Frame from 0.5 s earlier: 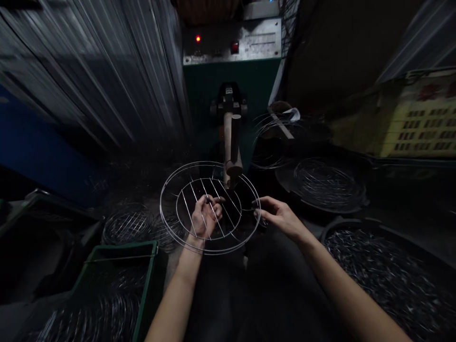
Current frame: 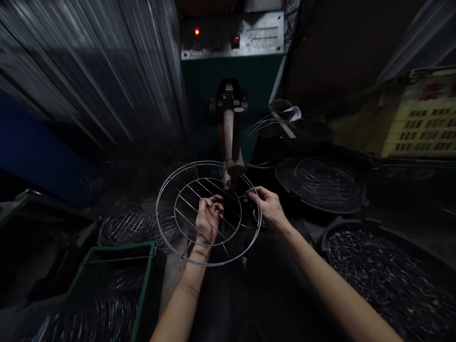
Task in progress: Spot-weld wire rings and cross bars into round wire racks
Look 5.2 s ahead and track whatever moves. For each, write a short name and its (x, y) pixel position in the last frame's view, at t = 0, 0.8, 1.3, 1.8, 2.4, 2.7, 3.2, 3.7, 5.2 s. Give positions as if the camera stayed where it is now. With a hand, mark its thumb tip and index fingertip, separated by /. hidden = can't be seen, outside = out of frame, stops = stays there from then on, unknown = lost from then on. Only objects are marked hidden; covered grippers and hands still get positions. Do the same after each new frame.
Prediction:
round wire rack: (209, 213) (207, 210) (206, 209) (204, 206) (206, 206) (209, 214) (223, 241) (223, 238) (206, 204)
left hand: (205, 199)/(211, 205) (205, 198)/(210, 204) (201, 197)/(207, 202) (202, 195)/(206, 199) (203, 195)/(207, 196) (206, 202)/(210, 203) (217, 223)/(223, 228) (216, 220)/(227, 228) (200, 191)/(210, 199)
right hand: (248, 193)/(248, 194) (246, 190)/(245, 190) (248, 194)/(246, 189) (246, 203)/(246, 203) (248, 199)/(248, 198) (251, 213)/(249, 208) (267, 240)/(265, 240) (276, 222)/(270, 218) (261, 202)/(258, 200)

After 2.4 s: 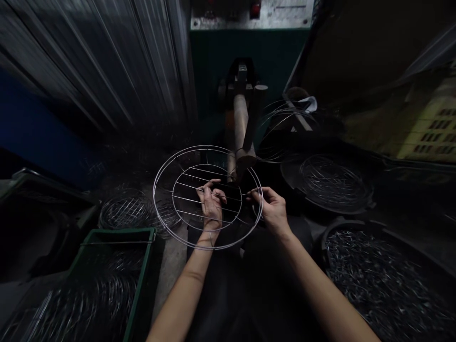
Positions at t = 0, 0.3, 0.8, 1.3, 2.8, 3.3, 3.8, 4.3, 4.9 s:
round wire rack: (208, 198) (211, 206) (225, 234) (225, 232) (209, 195) (227, 224) (239, 202) (251, 180) (198, 244)
left hand: (206, 186)/(210, 188) (209, 193)/(213, 195) (220, 216)/(226, 221) (220, 213)/(230, 222) (204, 182)/(213, 190) (213, 209)/(225, 218) (221, 190)/(236, 206) (237, 171)/(239, 189) (180, 233)/(194, 249)
right hand: (253, 193)/(253, 192) (255, 207)/(253, 203) (270, 235)/(268, 235) (281, 218)/(274, 214) (266, 197)/(263, 194) (308, 248)/(302, 242) (321, 257)/(312, 240) (304, 238)/(298, 215) (296, 257)/(288, 241)

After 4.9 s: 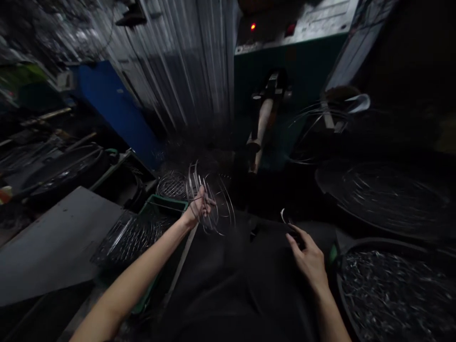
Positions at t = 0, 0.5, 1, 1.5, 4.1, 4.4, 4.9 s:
round wire rack: (210, 198) (309, 203) hidden hidden hidden hidden hidden
round wire rack: hidden hidden hidden hidden hidden (208, 165) (176, 148)
left hand: (201, 187)/(208, 200) (310, 175)/(317, 197) (256, 215)/(257, 213) (245, 239)/(243, 240) unknown
right hand: (289, 234)/(289, 225) (386, 291)/(370, 277) (379, 294)/(362, 280) (288, 249)/(289, 242) (210, 171)/(213, 174) (210, 172)/(211, 173) (178, 179)/(179, 173)

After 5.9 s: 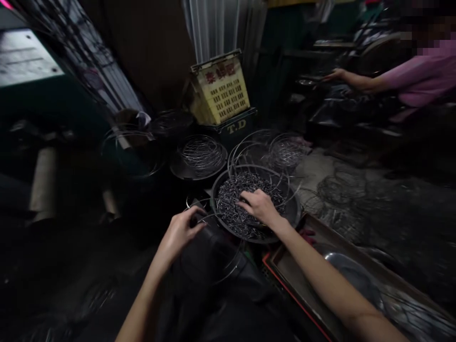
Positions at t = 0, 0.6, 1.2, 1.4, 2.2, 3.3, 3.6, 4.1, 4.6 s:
round wire rack: (264, 177) (250, 198) (248, 200) (243, 193) (250, 186) (237, 194) (236, 194) (246, 178) (239, 188)
round wire ring frame: (212, 245) (216, 229) (215, 231) (210, 233) (232, 216) (219, 221) (218, 224) (212, 225) hidden
left hand: (204, 221)/(204, 216) (206, 217)/(206, 212) (204, 219)/(203, 211) (203, 210)/(203, 200) (211, 202)/(214, 191) (234, 205)/(232, 201) (235, 210)/(234, 202) (217, 217)/(221, 217) (215, 184)/(227, 170)
right hand: (235, 201)/(239, 200) (240, 194)/(240, 181) (240, 204)/(234, 201) (239, 205)/(234, 203) (257, 194)/(263, 188) (246, 194)/(249, 196) (244, 194)/(247, 195) (237, 197)/(239, 197) (235, 222)/(231, 219)

